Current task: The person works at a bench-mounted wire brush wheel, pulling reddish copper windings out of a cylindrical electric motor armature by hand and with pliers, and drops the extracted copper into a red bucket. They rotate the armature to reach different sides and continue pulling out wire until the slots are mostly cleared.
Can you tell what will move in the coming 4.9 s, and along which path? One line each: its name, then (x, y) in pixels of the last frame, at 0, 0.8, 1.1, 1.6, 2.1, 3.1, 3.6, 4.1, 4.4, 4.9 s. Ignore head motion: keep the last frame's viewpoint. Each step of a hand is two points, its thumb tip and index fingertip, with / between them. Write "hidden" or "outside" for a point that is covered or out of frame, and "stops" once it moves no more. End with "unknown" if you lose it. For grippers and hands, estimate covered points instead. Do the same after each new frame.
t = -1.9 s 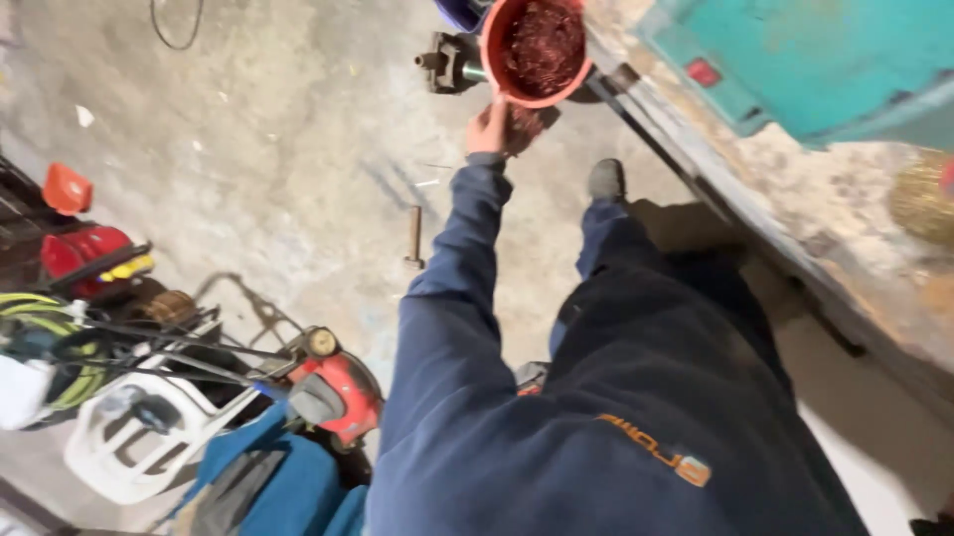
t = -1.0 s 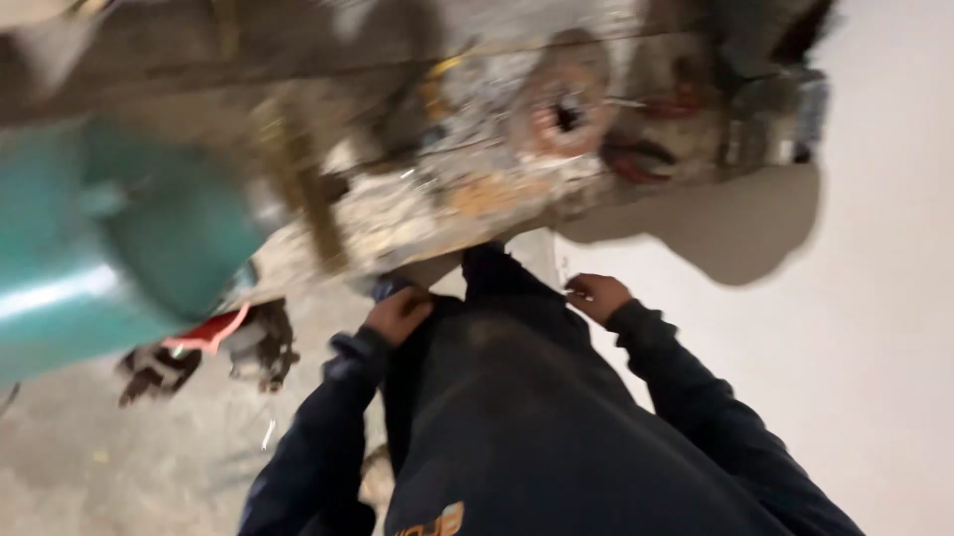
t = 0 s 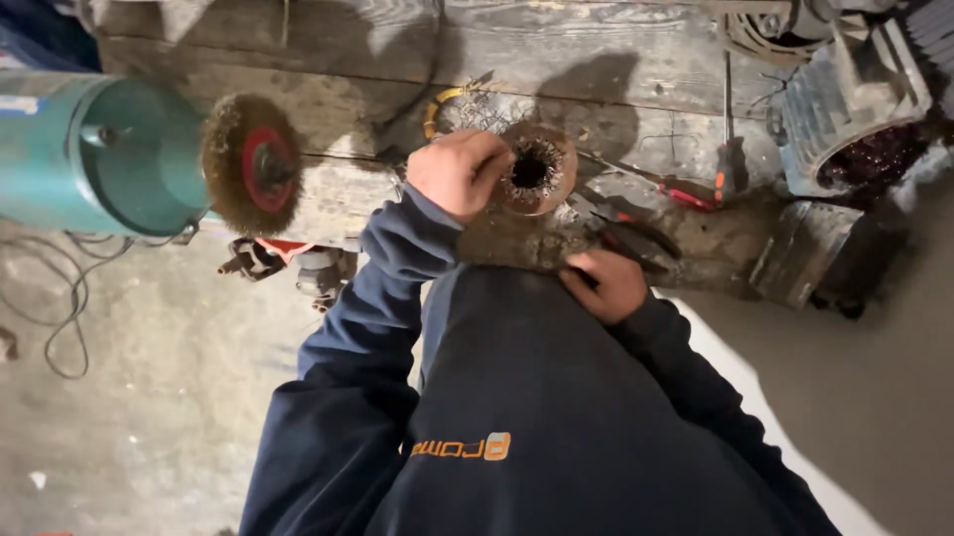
cylindrical motor core with copper windings: (534, 170) (536, 136) (530, 167) (537, 159) (551, 165) (541, 161) (528, 165) (528, 148) (527, 145) (534, 152)
red and black pliers: (626, 228) hidden hidden hidden hidden hidden hidden hidden (646, 191) (614, 134)
left hand: (510, 152)/(499, 151) (521, 192)/(517, 178) (470, 142)/(462, 135) (544, 132)/(554, 111) (547, 168)/(566, 142) (522, 175)/(521, 149) (553, 148)/(546, 125) (548, 121)/(529, 114) (547, 113)/(530, 108) (552, 122)/(541, 113)
right hand: (566, 273)/(569, 260) (530, 191)/(529, 163) (539, 124)/(550, 120) (531, 169)/(538, 166) (555, 176)/(578, 120) (570, 128)/(576, 131) (619, 150)/(630, 148) (616, 244)/(636, 200) (619, 220)/(621, 183) (622, 139)/(618, 104)

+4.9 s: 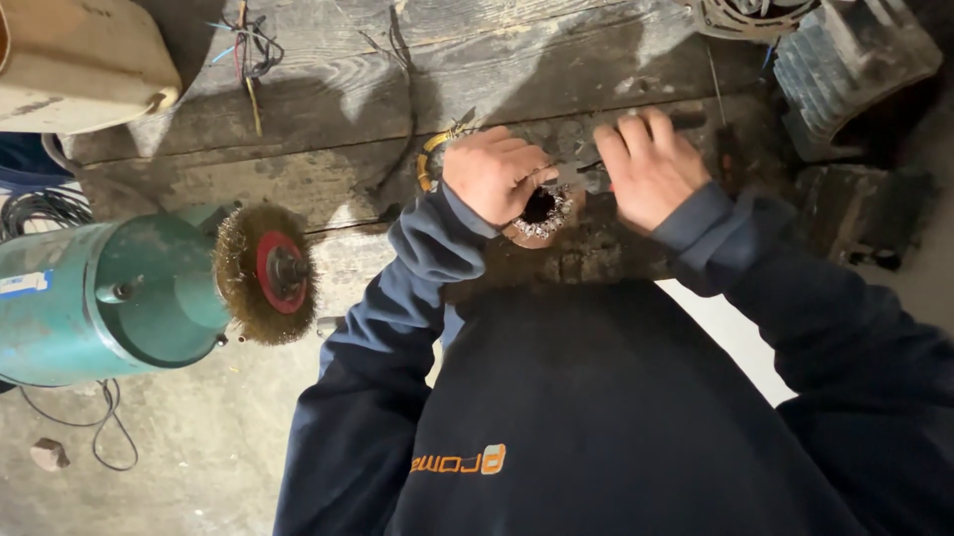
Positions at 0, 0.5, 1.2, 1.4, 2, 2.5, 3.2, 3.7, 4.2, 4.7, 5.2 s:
cylindrical motor core with copper windings: (543, 205) (547, 205) (543, 204) (543, 203) (547, 205) (551, 202) (548, 205) (550, 207) (550, 202) (516, 203) (516, 203)
red and black pliers: (614, 168) (593, 158) (588, 158) (587, 152) (580, 155) (591, 158) (567, 164) (567, 170) (569, 157) (597, 151) hidden
left hand: (553, 175)/(539, 169) (560, 177)/(540, 173) (553, 170)/(539, 167) (554, 168)/(538, 166) (556, 173)/(540, 173) (556, 175)/(547, 174) (521, 171)/(514, 170) (527, 179)/(520, 180) (529, 176)/(525, 168) (472, 229)/(479, 234) (577, 220)/(584, 224)
right hand: (621, 164)/(609, 134) (621, 143)/(610, 130) (617, 128)/(610, 122) (608, 133)/(602, 123) (606, 127)/(591, 113) (617, 142)/(598, 127) (589, 141)/(577, 115) (593, 140)/(589, 133) (593, 132)/(588, 126) (599, 178)/(609, 160) (623, 277)/(628, 256)

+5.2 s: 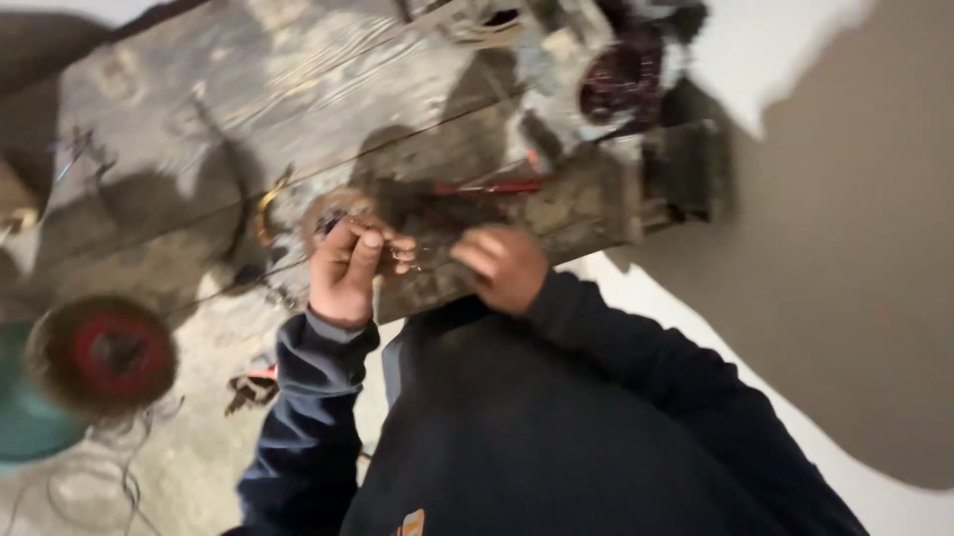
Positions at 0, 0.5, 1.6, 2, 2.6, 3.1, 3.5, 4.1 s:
cylindrical motor core with copper windings: (337, 222) (337, 222) (337, 222) (440, 254) (457, 274) (510, 218) (584, 301) (589, 311)
pile of wire scraps: (371, 216) (371, 216) (371, 216) (371, 216) (371, 216) (371, 216) (371, 216) (396, 244)
left hand: (377, 234)/(392, 236) (740, 210)/(744, 196) (442, 310)/(426, 287) (448, 300)/(383, 234) (450, 334)/(382, 250) (437, 336)/(390, 289) (425, 325)/(390, 285) (390, 335)/(357, 291)
right hand: (470, 272)/(461, 252) (623, 335)/(618, 322) (536, 290)/(531, 279) (462, 298)/(457, 207) (483, 290)/(461, 231) (544, 217)/(479, 196) (513, 256)/(460, 234) (578, 265)/(534, 236)

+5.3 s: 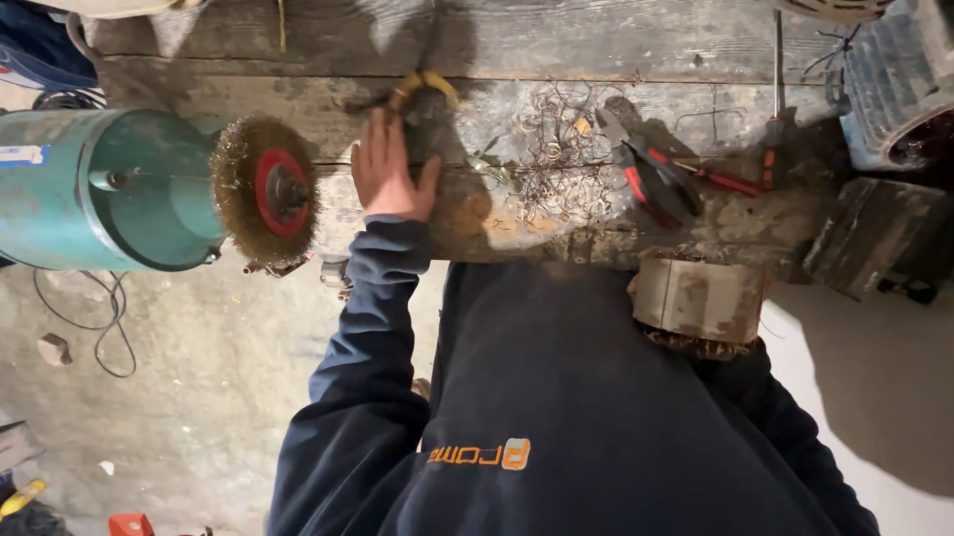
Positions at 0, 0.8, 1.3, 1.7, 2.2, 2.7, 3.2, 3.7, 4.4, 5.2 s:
cylindrical motor core with copper windings: (698, 302) (704, 300) (725, 303) (787, 314) (796, 289) (573, 243) (572, 230) (576, 227) (572, 229) (567, 225)
red and black pliers: (650, 170) (650, 170) (650, 170) (756, 193) (774, 207) stops
black cable with yellow sleeve: (417, 83) (402, 62) (402, 62) (402, 62) (402, 62) (402, 62) (402, 62) hidden hidden hidden
pile of wire scraps: (555, 149) (613, 129) (623, 132) (774, 115) (776, 148) stops
red-handled screwdriver: (713, 176) (713, 176) (713, 176) (795, 178) (851, 207) hidden hidden hidden hidden hidden
left hand: (437, 161)/(396, 117) (626, 202)/(616, 125) (622, 168)/(600, 80) (782, 171)/(777, 96) (665, 246)/(669, 217) (553, 300)/(531, 181) (553, 285)/(546, 181) (550, 250)/(556, 236) (536, 262)/(523, 250) (535, 271)/(525, 256)
right hand: (702, 292)/(668, 231) (700, 322)/(676, 252) (713, 329)/(698, 258) (752, 331)/(733, 258) (666, 274)/(654, 190) (587, 293)/(601, 182) (582, 280)/(597, 177) stops

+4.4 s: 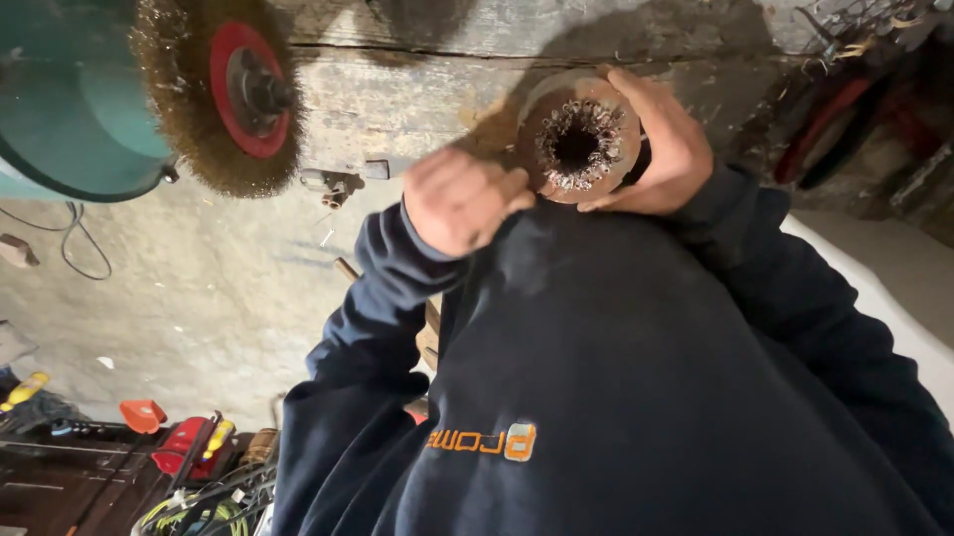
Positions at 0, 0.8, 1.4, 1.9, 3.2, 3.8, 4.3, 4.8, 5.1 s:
cylindrical motor core with copper windings: (578, 141) (573, 136) (567, 134) (559, 129) (570, 125) (570, 121) (572, 120) (583, 121) (569, 130)
left hand: (532, 186)/(515, 171) (531, 199)/(517, 179) (529, 177)/(514, 164) (492, 71)/(481, 78) (538, 139)/(534, 142) (532, 142)/(541, 147) (522, 106)/(537, 113) (534, 85)/(529, 93) (495, 89)/(500, 99)
right hand: (587, 207)/(618, 72) (583, 205)/(611, 65) (562, 203)/(596, 97) (554, 166)/(560, 151) (593, 147)/(601, 141) (598, 143)/(611, 134) (606, 145)/(621, 136) (616, 142)/(632, 135) (616, 147)/(632, 138)

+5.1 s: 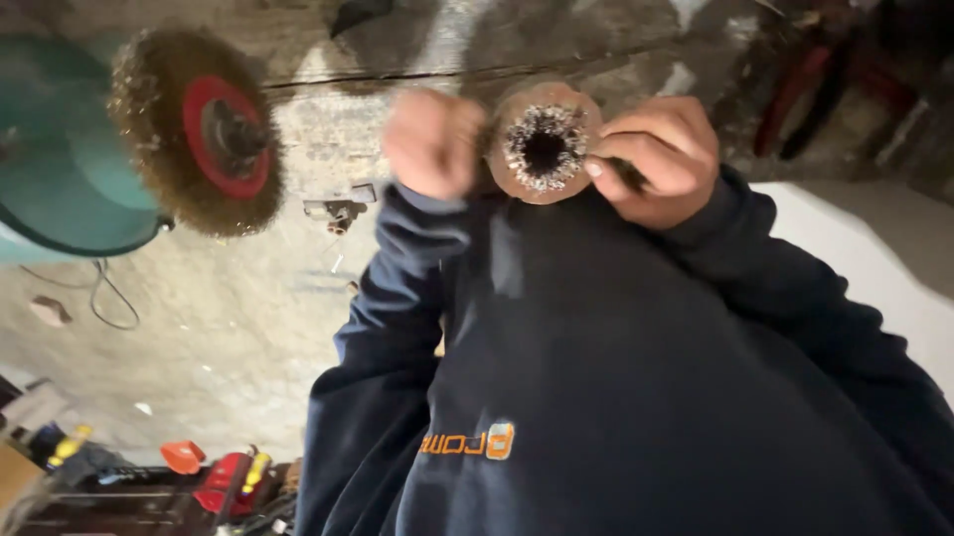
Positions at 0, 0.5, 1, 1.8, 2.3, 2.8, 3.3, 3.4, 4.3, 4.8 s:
cylindrical motor core with copper windings: (546, 144) (550, 145) (550, 145) (542, 166) (539, 164) (542, 171) (541, 170) (541, 170) (539, 169) (525, 149)
red and black pliers: (805, 92) (805, 92) (834, 55) (830, 127) (580, 117) (577, 115) (821, 109) (803, 135) (757, 105) (611, 192)
left hand: (467, 115)/(474, 123) (447, 104)/(441, 115) (454, 111)/(445, 123) (483, 142)/(479, 142) (486, 152)/(480, 149) (491, 157)/(486, 154) (707, 79)/(703, 43) (739, 84)/outside (515, 196)/(510, 181) (492, 231)/(488, 215)
right hand: (591, 156)/(605, 147) (797, 112)/(882, 52) (802, 111)/(882, 28) (780, 197)/(762, 149) (622, 93)/(566, 44) (609, 75)/(598, 57) (762, 182)/(771, 133) (757, 189)/(773, 146) (731, 176)/(721, 122) (622, 215)/(622, 157)

